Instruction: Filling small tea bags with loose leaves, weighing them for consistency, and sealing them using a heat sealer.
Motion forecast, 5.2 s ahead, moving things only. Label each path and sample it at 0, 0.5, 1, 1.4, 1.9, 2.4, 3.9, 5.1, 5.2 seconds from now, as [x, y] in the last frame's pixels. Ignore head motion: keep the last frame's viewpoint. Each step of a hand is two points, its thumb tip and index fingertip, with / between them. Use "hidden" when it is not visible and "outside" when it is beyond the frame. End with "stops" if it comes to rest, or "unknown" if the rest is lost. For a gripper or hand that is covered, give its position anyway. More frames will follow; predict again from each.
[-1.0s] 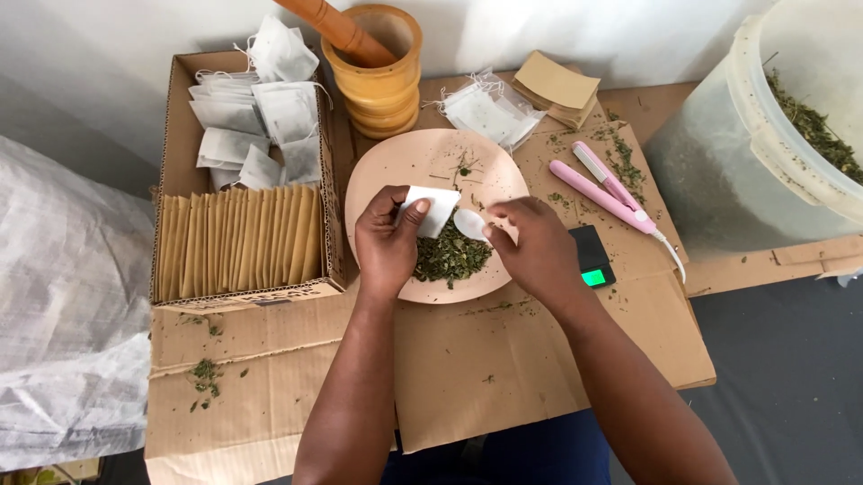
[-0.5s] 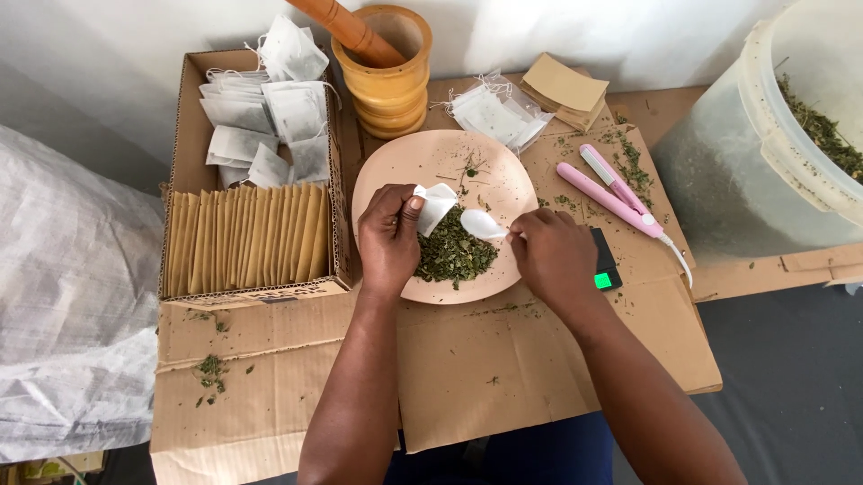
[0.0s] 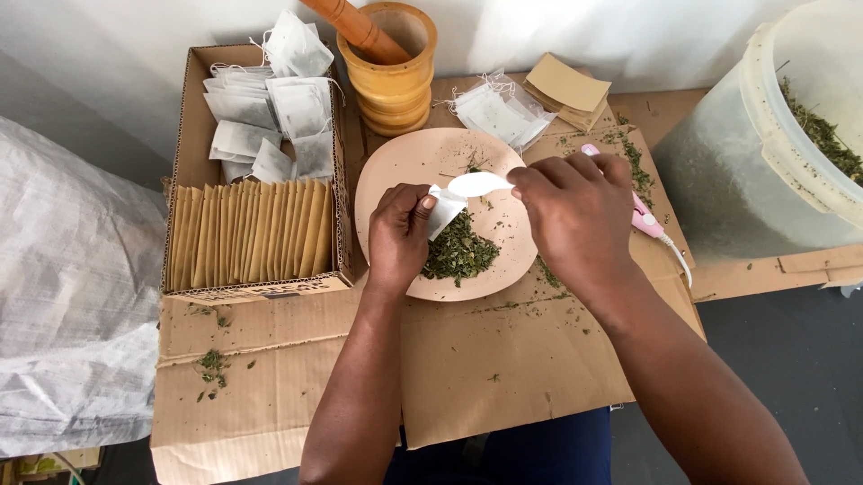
white tea bag: [444, 210] [456, 198] [462, 192] [465, 196] [466, 196] [463, 199] [451, 201] [435, 210] [435, 210]
white plastic spoon: [488, 183] [494, 188] [499, 186] [497, 195] [501, 199] [502, 199] [495, 199] [482, 207] [487, 204]
left hand: [428, 194]/[436, 199] [455, 213]/[436, 168] [443, 210]/[423, 173] [446, 211]/[434, 180] [443, 206]/[436, 184] [442, 207]/[436, 183] [452, 204]/[422, 161] [439, 226]/[436, 184] [437, 223]/[434, 183]
right hand: [518, 180]/[514, 180] [518, 183]/[505, 184] [523, 179]/[511, 185] [511, 195]/[498, 195] [515, 195]/[503, 190] [517, 197]/[506, 191] [516, 200]/[505, 189] [510, 207]/[502, 199] [517, 205]/[509, 197]

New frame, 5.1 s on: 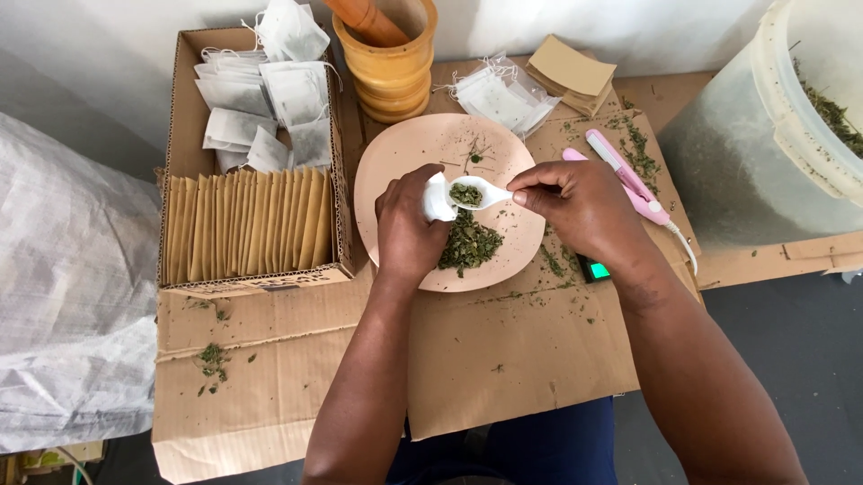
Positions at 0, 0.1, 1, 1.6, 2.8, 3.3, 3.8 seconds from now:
white tea bag: [437, 198] [436, 197] [429, 196] [434, 198] [433, 203] [446, 206] [456, 190]
left hand: [440, 214]/[438, 170] [439, 211]/[436, 169] [430, 206]/[429, 166] [435, 209]/[433, 167] [453, 198]/[441, 164] [455, 213]/[452, 171] [487, 227]/[446, 153]
right hand: [514, 193]/[506, 185] [521, 192]/[513, 183] [511, 199]/[503, 192] [503, 215]/[499, 199] [499, 194]/[497, 183] [471, 222]/[451, 213] [482, 188]/[475, 182]

